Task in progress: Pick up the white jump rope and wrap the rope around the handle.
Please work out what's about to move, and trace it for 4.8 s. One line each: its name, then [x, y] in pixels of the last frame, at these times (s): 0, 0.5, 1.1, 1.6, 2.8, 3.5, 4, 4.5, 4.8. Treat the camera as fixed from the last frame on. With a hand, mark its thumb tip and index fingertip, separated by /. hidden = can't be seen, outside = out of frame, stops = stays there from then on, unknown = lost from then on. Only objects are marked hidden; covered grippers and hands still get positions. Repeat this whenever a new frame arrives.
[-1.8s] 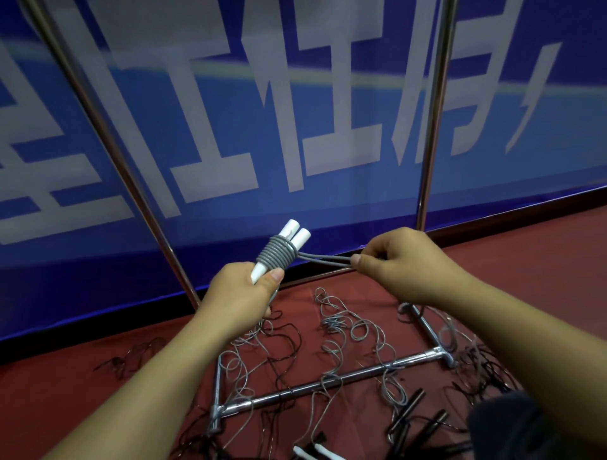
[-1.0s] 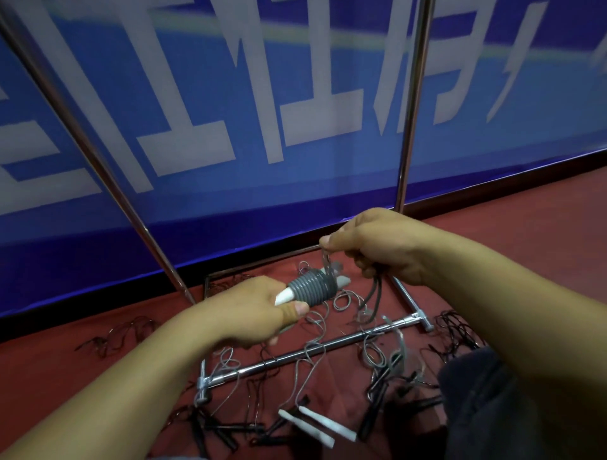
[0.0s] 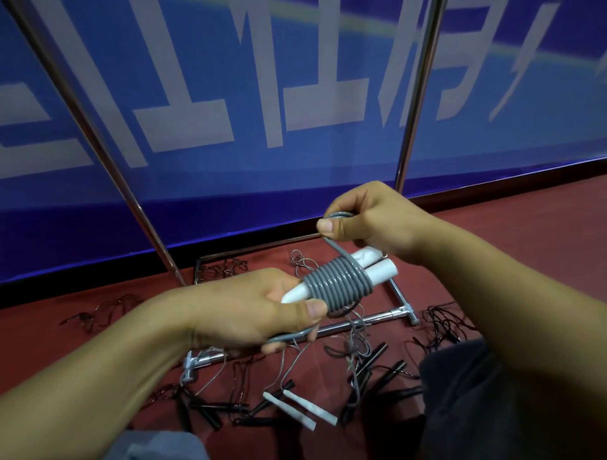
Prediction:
white-handled jump rope with gray cord: [338, 282] [320, 253] [239, 182] [243, 190] [315, 272] [344, 302] [353, 275] [300, 200] [257, 187]
left hand: [334, 305]/[314, 338] [313, 275]/[304, 307] [238, 198]/[248, 226] [242, 209]/[236, 233] [304, 294]/[278, 302] [324, 332]/[284, 331] [338, 311]/[303, 319] [296, 231]/[280, 253] [257, 210]/[244, 237]
right hand: [316, 225]/[330, 236] [330, 255]/[317, 253] [307, 220]/[298, 241] [319, 198]/[322, 222] [332, 199]/[341, 207] [308, 244]/[314, 252] [297, 251]/[301, 256] [299, 235]/[305, 244] [296, 223]/[295, 250]

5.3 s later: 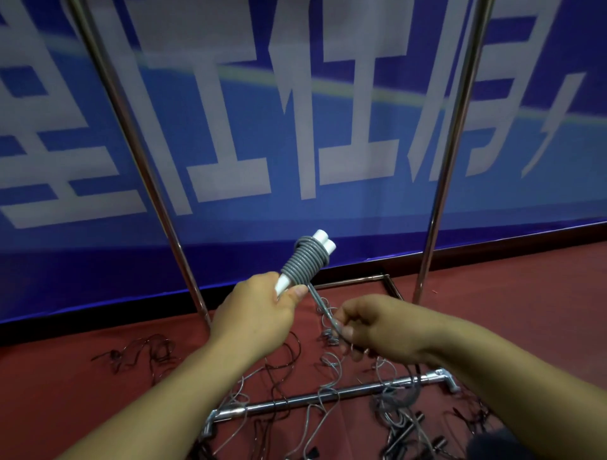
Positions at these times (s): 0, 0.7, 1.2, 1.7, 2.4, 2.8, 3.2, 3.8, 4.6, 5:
white-handled jump rope with gray cord: [305, 261] [289, 251] [294, 281] [325, 330] [355, 365] [377, 374] [410, 370] [328, 247] [284, 241] [255, 231]
left hand: [301, 280]/[283, 302] [285, 267]/[268, 287] [291, 298]/[270, 311] [316, 345]/[294, 359] [347, 385]/[308, 384] [366, 395]/[327, 398] [395, 398]/[365, 420] [333, 277]/[338, 292] [281, 262]/[277, 283] [263, 253]/[268, 266]
right hand: [341, 327]/[339, 339] [344, 306]/[344, 319] [341, 296]/[354, 312] [336, 295]/[342, 299] [337, 314]/[353, 314] [350, 316]/[367, 317] [338, 333]/[363, 335] [348, 256]/[345, 296] [340, 310]/[342, 314] [353, 313]/[353, 318]

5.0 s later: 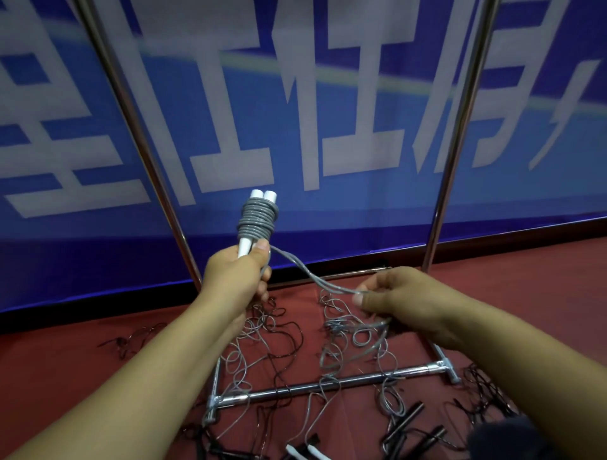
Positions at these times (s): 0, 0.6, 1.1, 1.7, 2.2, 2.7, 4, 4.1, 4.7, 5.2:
white-handled jump rope with gray cord: [257, 220] [286, 234] [318, 233] [335, 253] [331, 270] [331, 279] [377, 395] [380, 403] [381, 368] [400, 332]
left hand: [265, 242]/[269, 254] [290, 256]/[293, 273] [319, 256]/[321, 276] [325, 274]/[310, 277] [319, 287]/[304, 295] [315, 293]/[303, 297] [348, 398]/[335, 388] [349, 402]/[340, 400] [346, 383]/[331, 385] [362, 362]/[344, 371]
right hand: [354, 302]/[354, 306] [363, 261]/[361, 264] [338, 278]/[334, 278] [329, 301]/[337, 316] [329, 319]/[360, 338] [338, 313]/[351, 348] [350, 349]/[384, 314] [351, 350]/[372, 317] [369, 297]/[371, 290] [365, 301]/[372, 301]

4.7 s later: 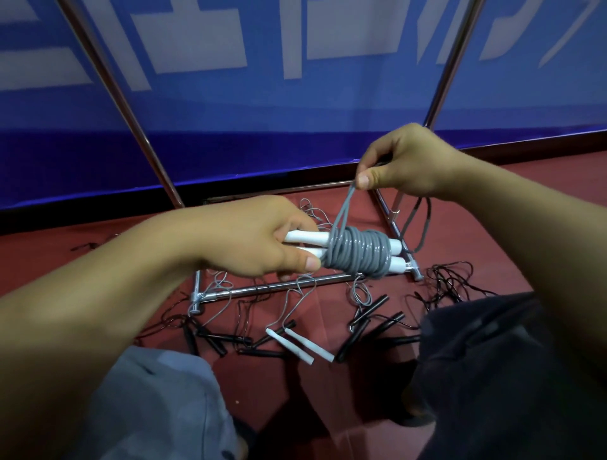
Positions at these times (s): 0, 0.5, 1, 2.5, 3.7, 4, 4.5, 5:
white-handled jump rope with gray cord: [357, 252] [382, 215] [285, 84] [288, 107] [308, 172] [314, 197] [334, 244] [354, 273]
left hand: [321, 264]/[306, 266] [339, 240]/[319, 248] [273, 120]/[284, 140] [277, 139]/[276, 161] [288, 187]/[271, 202] [295, 211]/[275, 216] [318, 252]/[302, 257] [324, 278]/[310, 281]
right hand: [351, 184]/[353, 179] [346, 189]/[354, 191] [321, 171]/[321, 177] [315, 185]/[305, 199] [330, 218]/[331, 238] [347, 240]/[325, 249] [322, 201]/[326, 227] [323, 222]/[339, 221]

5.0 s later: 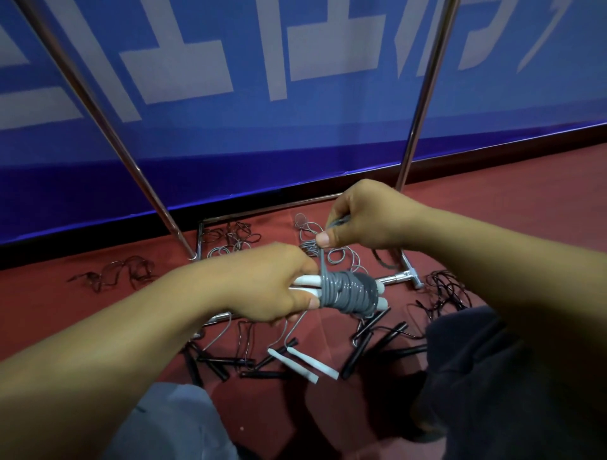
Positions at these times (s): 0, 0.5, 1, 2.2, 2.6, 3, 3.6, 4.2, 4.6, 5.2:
white-handled jump rope with gray cord: [347, 291] [364, 216] [285, 153] [275, 182] [285, 197] [293, 227] [343, 251] [349, 254] [325, 151] [267, 172]
left hand: [317, 298]/[302, 302] [321, 249]/[322, 256] [268, 185]/[269, 206] [263, 198]/[252, 219] [272, 210]/[253, 220] [280, 232]/[260, 237] [320, 241]/[301, 252] [324, 232]/[322, 242] [286, 125]/[319, 141] [258, 116]/[285, 145]
right hand: [313, 242]/[329, 239] [339, 220]/[336, 217] [302, 219]/[316, 227] [290, 225]/[305, 237] [294, 222]/[334, 248] [304, 237]/[322, 250] [318, 182]/[330, 208] [308, 194]/[319, 230] [347, 86]/[349, 132] [286, 118]/[284, 148]

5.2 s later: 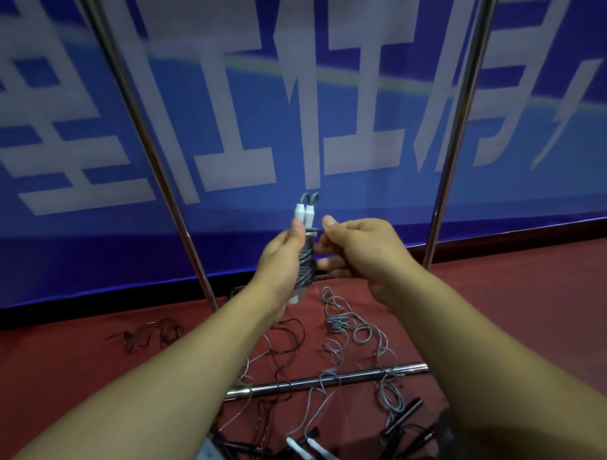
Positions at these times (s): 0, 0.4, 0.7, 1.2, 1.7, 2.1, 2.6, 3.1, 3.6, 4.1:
white-handled jump rope with gray cord: [303, 260] [307, 273] [325, 280] [325, 288] [318, 293] [312, 304] [320, 307] [310, 321] [316, 317] [300, 319]
left hand: [300, 217]/[319, 237] [312, 221]/[332, 247] [333, 227]/[352, 259] [342, 233]/[347, 265] [333, 262]/[337, 259] [315, 235]/[343, 262] [331, 242]/[349, 255] [327, 254]/[349, 275] [335, 246]/[351, 279] [337, 259]/[324, 287]
right hand: [322, 219]/[319, 242] [332, 257]/[331, 241] [354, 215]/[367, 238] [346, 239]/[360, 244] [340, 250]/[357, 256] [321, 251]/[333, 262] [343, 242]/[346, 233] [337, 241]/[331, 243] [335, 236]/[343, 243] [338, 246]/[334, 251]

